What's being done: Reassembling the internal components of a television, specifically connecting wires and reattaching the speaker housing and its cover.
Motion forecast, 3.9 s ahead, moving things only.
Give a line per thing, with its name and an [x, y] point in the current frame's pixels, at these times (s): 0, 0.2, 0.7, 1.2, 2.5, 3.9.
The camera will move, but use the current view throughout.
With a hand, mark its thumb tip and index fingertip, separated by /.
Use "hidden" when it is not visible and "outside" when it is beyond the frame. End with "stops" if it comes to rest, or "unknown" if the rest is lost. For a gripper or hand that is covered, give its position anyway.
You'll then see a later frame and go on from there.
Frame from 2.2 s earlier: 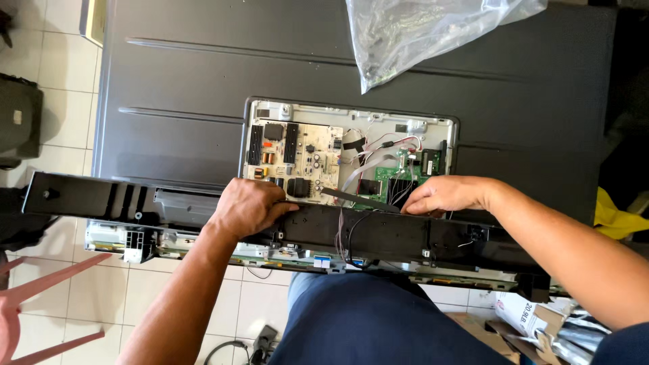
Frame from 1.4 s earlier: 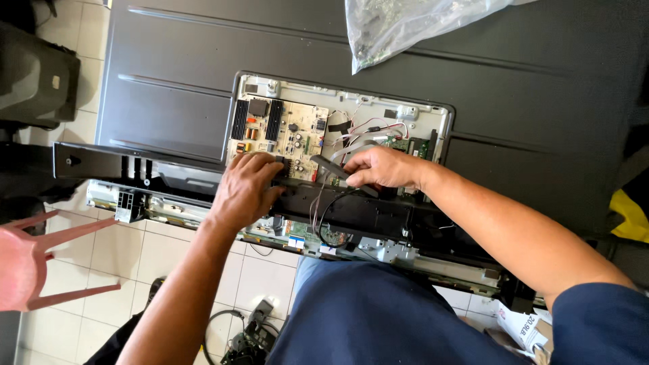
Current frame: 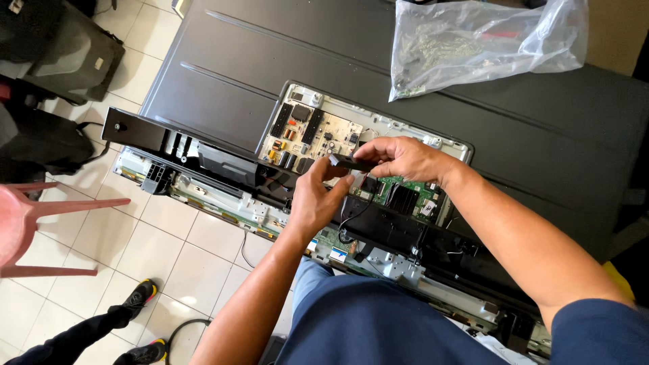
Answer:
small black sensor bar with wires: [352, 163] [355, 159] [376, 161] [386, 169] [380, 168] [380, 166]
left hand: [352, 180]/[337, 158] [353, 178]/[340, 162] [391, 193]/[383, 188] [383, 180]/[378, 181] [368, 175]/[365, 168] [369, 174]/[370, 160]
right hand: [371, 172]/[353, 155] [375, 173]/[359, 157] [391, 167]/[380, 154] [384, 170]/[375, 162] [365, 182]/[366, 178] [368, 177]/[369, 172]

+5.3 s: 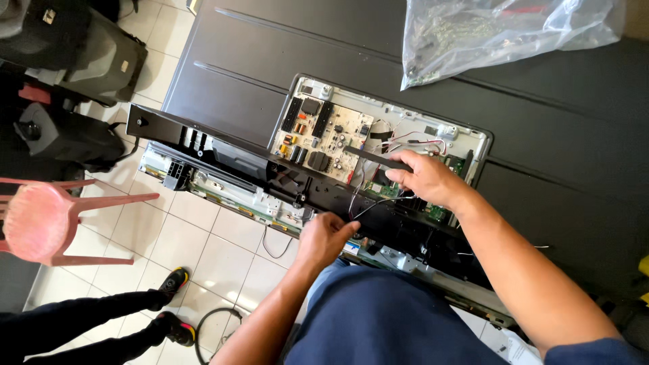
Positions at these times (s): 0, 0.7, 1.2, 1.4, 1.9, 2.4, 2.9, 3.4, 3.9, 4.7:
long black speaker housing cover: [340, 201] [336, 199] [345, 192] [339, 187] [334, 200] [334, 200] [334, 200] [334, 200] [329, 199] [326, 197]
small black sensor bar with wires: [377, 159] [376, 181] [355, 168] [355, 168] [355, 168] [355, 168] [355, 164] hidden hidden [363, 126]
left hand: [357, 227]/[340, 230] [359, 233]/[349, 242] [344, 198]/[345, 209] [341, 195]/[339, 201] [311, 220]/[313, 218] [319, 219]/[326, 214] [333, 203]/[328, 206] [333, 211]/[325, 215] [328, 181]/[327, 199] [318, 204]/[314, 208]
right hand: [387, 176]/[388, 165] [409, 219]/[414, 206] [414, 207]/[417, 202] [413, 207]/[412, 199] [385, 192]/[386, 188] [381, 201]/[381, 199] [376, 171]/[368, 169] [355, 185]/[347, 184] [357, 178]/[354, 184] [387, 133]/[384, 136]

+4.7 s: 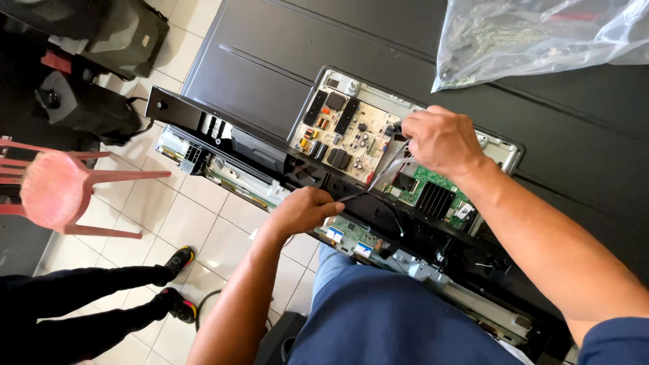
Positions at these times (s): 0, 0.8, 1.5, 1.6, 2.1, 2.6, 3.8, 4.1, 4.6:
small black sensor bar with wires: [400, 132] [413, 179] [400, 175] [399, 177] [385, 197] [382, 202] [389, 202] [389, 202] [404, 197]
left hand: [342, 206]/[336, 209] [329, 201]/[329, 202] [362, 210]/[361, 210] [356, 215]/[360, 210] [341, 220]/[335, 204] [345, 226]/[335, 232] [347, 213]/[353, 212] [349, 213]/[355, 212] [354, 215]/[358, 210]
right hand: [419, 138]/[416, 142] [409, 187]/[396, 169] [377, 163]/[386, 153] [373, 166]/[385, 156] [360, 184]/[356, 168] [362, 182]/[355, 172] [366, 187]/[360, 176] [368, 186]/[361, 175] [372, 186]/[366, 175]

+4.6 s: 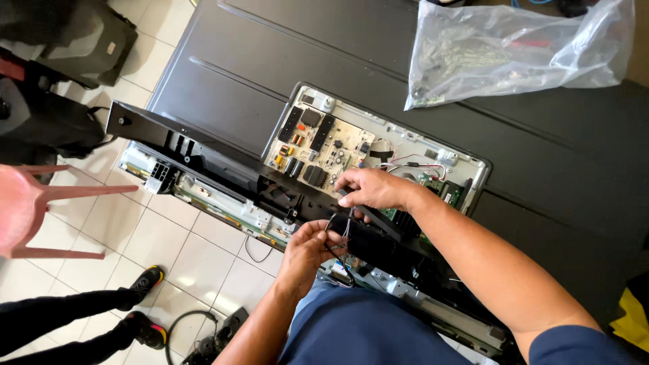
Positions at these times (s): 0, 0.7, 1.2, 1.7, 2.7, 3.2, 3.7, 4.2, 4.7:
long black speaker housing cover: [330, 208] [330, 208] [330, 208] [330, 208] [342, 217] [336, 222] stops
small black sensor bar with wires: [372, 214] [358, 197] [357, 196] [351, 192] [554, 56] [505, 106] [538, 111] [515, 139] [397, 221]
left hand: [325, 230]/[330, 225] [330, 225]/[335, 223] [333, 225]/[340, 221] [341, 220]/[344, 216] [328, 219]/[341, 201] [362, 199]/[350, 203] [365, 193]/[357, 196] [366, 194]/[362, 197] [349, 191]/[349, 190]
right hand: [342, 201]/[337, 189] [347, 201]/[338, 189] [346, 201]/[339, 191] [346, 200]/[337, 184] [561, 8]/[580, 3] [490, 86]/[506, 61] [523, 86]/[553, 62] [495, 119]/[518, 92] [359, 208]/[349, 192]

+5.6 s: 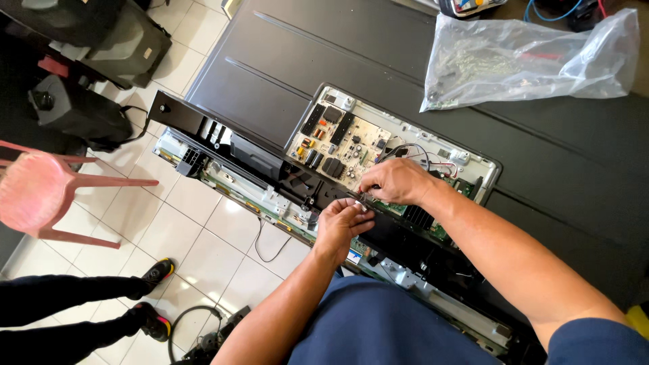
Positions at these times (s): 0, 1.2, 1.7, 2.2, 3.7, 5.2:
long black speaker housing cover: [345, 206] [353, 216] [360, 219] [379, 220] [328, 296] [311, 265]
small black sensor bar with wires: hidden [451, 123] [473, 162] [371, 183] [319, 256] [318, 273]
left hand: [360, 206]/[357, 205] [362, 187]/[357, 199] [352, 181]/[349, 194] [391, 187]/[383, 175] [321, 261]/[320, 245] [319, 277]/[321, 267]
right hand: [366, 190]/[360, 197] [433, 124]/[443, 104] [472, 148]/[466, 115] [410, 190]/[406, 157] [377, 319]/[361, 286] [379, 321]/[364, 282]

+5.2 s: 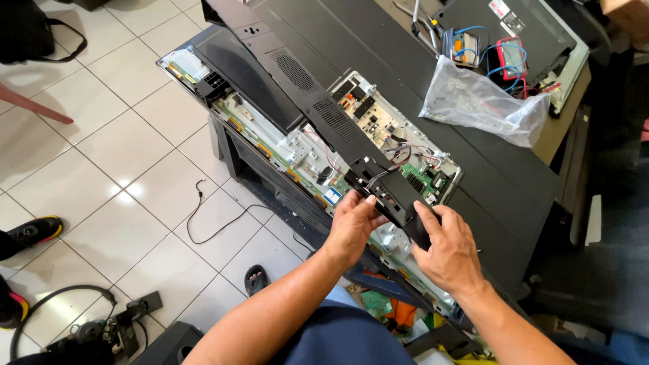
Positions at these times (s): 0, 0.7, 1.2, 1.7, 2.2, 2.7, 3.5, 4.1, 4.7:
long black speaker housing cover: [380, 180] [392, 183] [395, 177] [401, 171] [400, 177] [402, 178] [393, 178] [374, 179] [355, 204]
small black sensor bar with wires: [371, 197] [376, 204] [381, 199] [386, 199] [383, 198] [382, 188] [388, 190] [364, 206] [345, 222]
left hand: [373, 199]/[374, 192] [388, 200]/[377, 192] [401, 197]/[387, 185] [388, 196]/[384, 187] [384, 194]/[384, 188] [390, 199]/[380, 188] [384, 188]/[378, 200] [363, 207]/[344, 199] [341, 224]/[335, 208]
right hand: [416, 242]/[417, 204] [415, 228]/[427, 196] [423, 226]/[403, 197] [425, 205]/[412, 188] [425, 200]/[416, 188] [426, 203]/[418, 189] [413, 223]/[415, 179] [403, 227]/[412, 179] [381, 238]/[394, 195]

